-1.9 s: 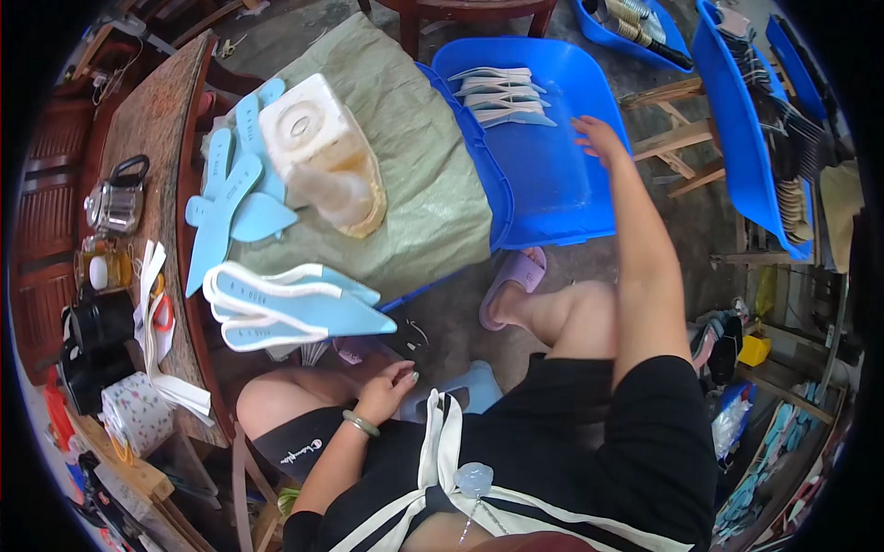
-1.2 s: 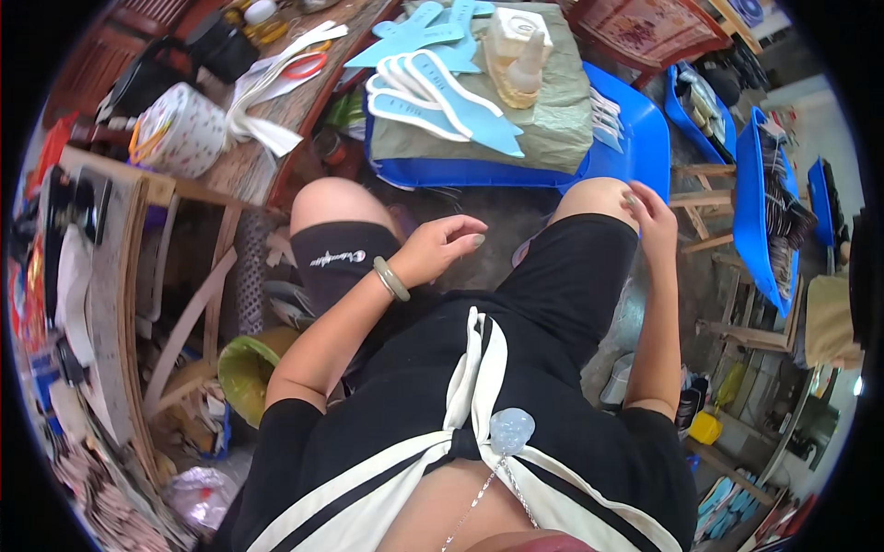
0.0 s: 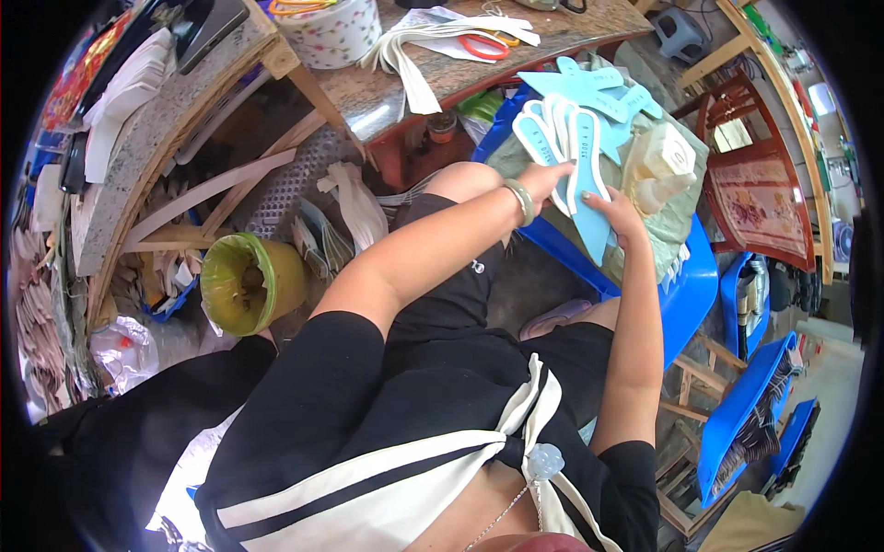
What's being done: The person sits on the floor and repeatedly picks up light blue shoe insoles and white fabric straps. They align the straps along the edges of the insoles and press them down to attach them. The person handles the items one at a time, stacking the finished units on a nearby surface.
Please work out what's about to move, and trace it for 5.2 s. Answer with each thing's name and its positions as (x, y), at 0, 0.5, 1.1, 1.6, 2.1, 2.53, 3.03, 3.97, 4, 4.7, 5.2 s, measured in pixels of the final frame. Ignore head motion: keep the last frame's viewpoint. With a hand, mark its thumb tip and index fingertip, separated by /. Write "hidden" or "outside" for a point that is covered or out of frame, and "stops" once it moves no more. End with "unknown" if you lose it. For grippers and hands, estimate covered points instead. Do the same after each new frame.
stack of white-trimmed blue insoles: (569, 166) (548, 130) (357, 197) (380, 144) (395, 60) (415, 83) stops
bundle of white straps: (407, 48) (407, 48) (415, 55) (586, 13) (615, 227) (544, 209) (538, 274) (568, 331) (568, 328) (539, 291) (580, 294)
white strap: hidden hidden hidden hidden hidden hidden hidden (447, 202) (442, 201) (414, 139) (379, 64)
left hand: (575, 164)/(575, 164) (555, 163)/(533, 124) (349, 244)/(337, 202) (364, 159)/(366, 138) (358, 87)/(360, 76) (567, 278)/(579, 251) (506, 237)/(527, 234) (416, 223)/(420, 217) (410, 222)/(417, 215) (405, 65)/(408, 26) (569, 311)/(592, 274)
right hand: (583, 197)/(589, 189) (556, 186)/(578, 164) (432, 37)/(421, 14) (620, 23)/(626, 11) (653, 235)/(660, 201) (599, 242)/(598, 211) (599, 324)/(599, 297) (615, 356)/(616, 332) (615, 352)/(615, 329) (570, 303)/(590, 277) (582, 315)/(611, 280)

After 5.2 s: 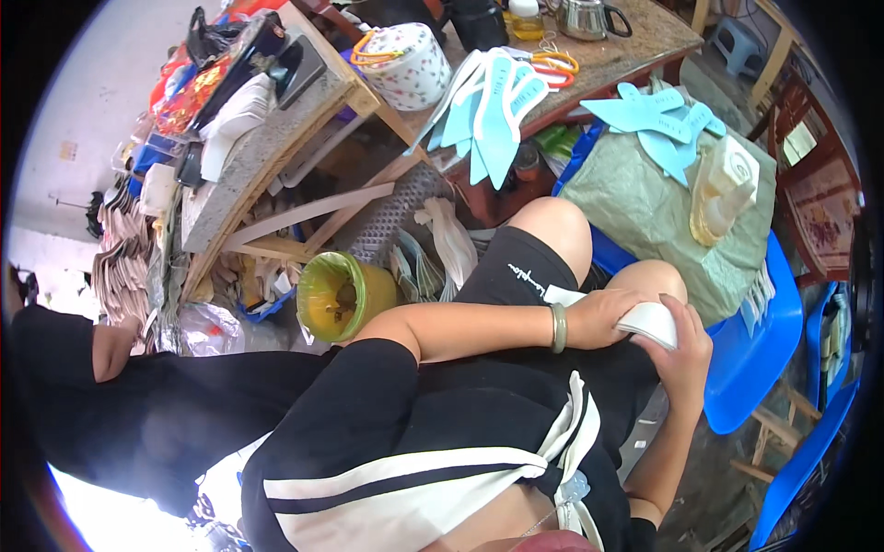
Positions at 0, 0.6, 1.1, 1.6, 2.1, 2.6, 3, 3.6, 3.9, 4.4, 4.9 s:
bundle of white straps: (642, 320) (619, 317) (657, 338) (650, 350) (637, 349) (642, 354) (643, 353) (645, 368) (641, 368) (643, 359) (651, 372)
left hand: (631, 337)/(654, 298) (539, 239)/(565, 206) (655, 326)/(676, 301) (618, 340)/(655, 316) (587, 334)/(616, 311) (588, 346)/(622, 318) (589, 346)/(621, 317) (588, 345)/(634, 328) (594, 347)/(627, 331) (609, 337)/(618, 333) (646, 250)/(644, 267)
right hand: (638, 338)/(667, 299) (643, 342)/(659, 314) (651, 371)/(685, 314) (699, 382)/(712, 367) (695, 401)/(703, 389) (544, 476)/(544, 473) (553, 470)/(552, 467) (550, 482)/(549, 479) (651, 474)/(652, 468) (635, 388)/(639, 371) (730, 318)/(732, 306)

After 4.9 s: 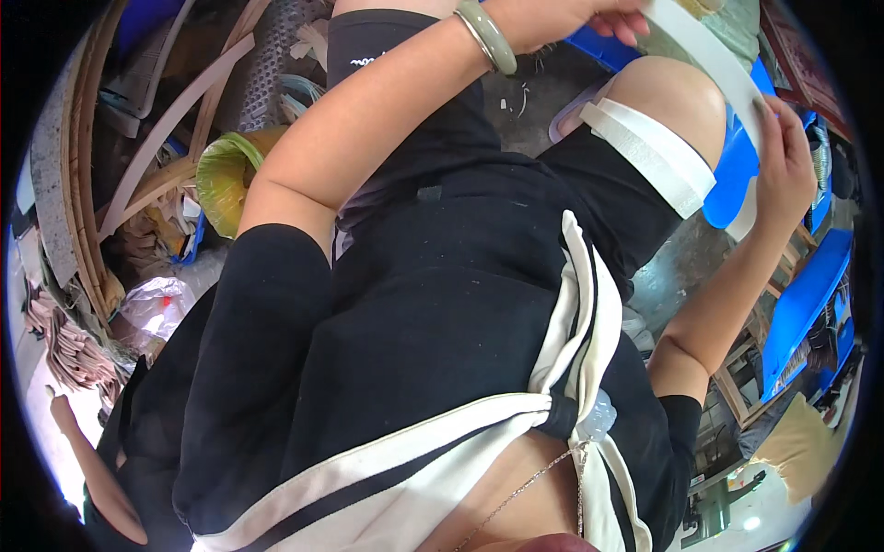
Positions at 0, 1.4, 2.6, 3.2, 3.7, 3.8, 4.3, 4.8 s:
white strap: (711, 58) (687, 30) (616, 5) (560, 57) (663, 86) (684, 92) (688, 36) (708, 71)
right hand: (765, 109)/(763, 96) (701, 78)/(719, 63) outside outside (701, 61)/(684, 25) (701, 42)/(687, 8) (701, 5)/outside (729, 38)/(717, 16)

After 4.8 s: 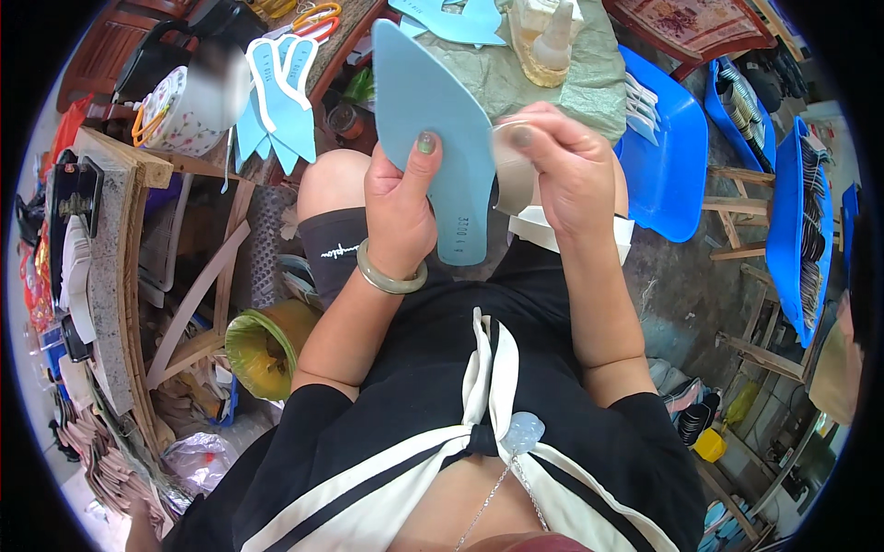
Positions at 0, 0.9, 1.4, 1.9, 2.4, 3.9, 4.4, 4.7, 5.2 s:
white strap: (514, 172) (498, 210) (446, 123) (408, 128) (411, 140) (403, 196) (423, 164) (437, 152) (476, 110)
light blue insole: (442, 138) (462, 155) (386, 134) (347, 140) (346, 138) (287, 193) (362, 169) (420, 175) (411, 212)
left hand: (422, 138)/(434, 123) (460, 175)/(457, 136) (354, 110)/(396, 58) (315, 122)/(376, 82) (309, 117)/(392, 88) (245, 195)/(313, 142) (405, 193)/(425, 148) (416, 148)/(419, 110) (467, 168)/(466, 142)
right hand: (516, 134)/(504, 123) (496, 169)/(499, 157) (455, 105)/(436, 93) (444, 160)/(432, 152) (439, 172)/(428, 157) (458, 217)/(448, 200) (468, 191)/(474, 166) (431, 160)/(424, 126) (525, 89)/(515, 52)

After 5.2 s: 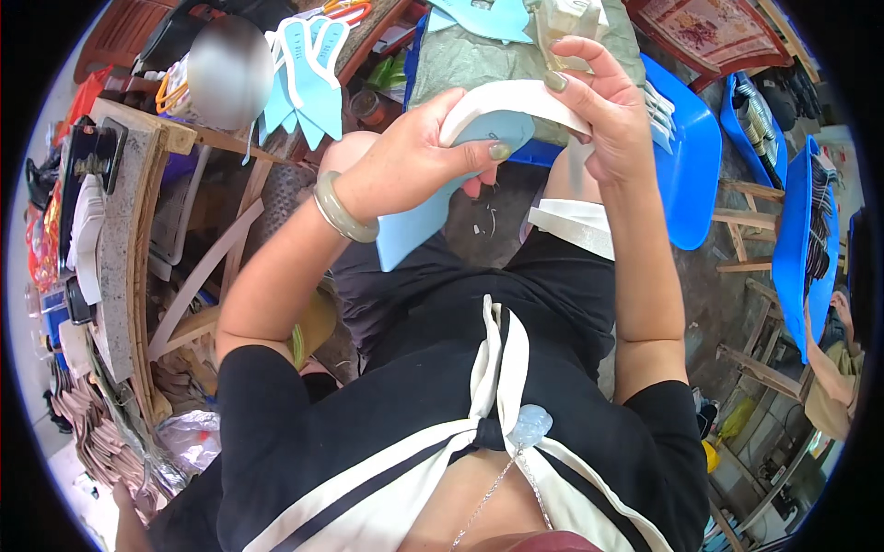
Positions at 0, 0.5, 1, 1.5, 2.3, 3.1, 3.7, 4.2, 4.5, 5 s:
white strap: (511, 95) (476, 70) (415, 62) (417, 66) (408, 48) (417, 90) (484, 106) (484, 85) (497, 119) (515, 86)
light blue insole: (442, 186) (494, 160) (478, 154) (479, 165) (469, 159) (452, 163) (469, 169) (420, 192) (422, 205) (469, 180)
left hand: (500, 148)/(498, 125) (484, 108)/(483, 84) (433, 93)/(456, 73) (468, 106)/(473, 110) (457, 133)/(481, 126) (444, 131)/(461, 123) (483, 119)/(498, 123) (493, 110)/(491, 144) (526, 146)/(501, 173) (522, 106)/(522, 123)
right hand: (558, 80)/(550, 46) (528, 78)/(517, 55) (480, 145)/(478, 124) (498, 161)/(486, 146) (524, 156)/(509, 153) (507, 176)/(497, 178) (504, 164)/(483, 183) (533, 121)/(500, 123) (517, 105)/(499, 103) (509, 147)/(521, 82)

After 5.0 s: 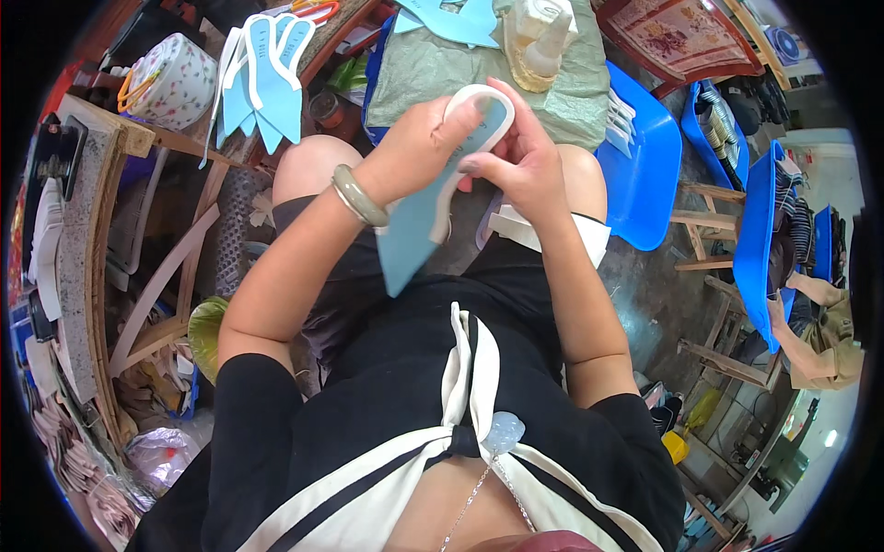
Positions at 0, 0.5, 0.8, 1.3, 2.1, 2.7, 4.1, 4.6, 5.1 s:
white strap: (481, 91) (505, 112) (507, 161) (520, 72) hidden hidden hidden hidden hidden
light blue insole: (435, 190) (395, 142) (395, 129) (442, 141) (215, 70) (224, 74) stops
white strap: hidden hidden hidden hidden hidden (557, 259) (717, 284) (739, 294) (639, 142)
small bunch of white straps: hidden hidden hidden hidden (548, 220) (532, 197) (552, 219) (554, 238) (554, 238)
left hand: (487, 112)/(485, 129) (463, 151)/(463, 114) (471, 139)/(479, 115) (505, 113)/(484, 93) (223, 27)/outside (541, 222)/(550, 218) (488, 161)/(501, 157) (431, 98)/(417, 78) (426, 45)/(461, 19)
right hand: (472, 153)/(486, 87) (480, 163)/(488, 108) (524, 117)/(498, 110) (542, 91)/(535, 65) (569, 201)/(573, 190) (552, 261)/(560, 255) (782, 326)/(784, 313) (796, 269)/(806, 260) (684, 178)/(685, 169)

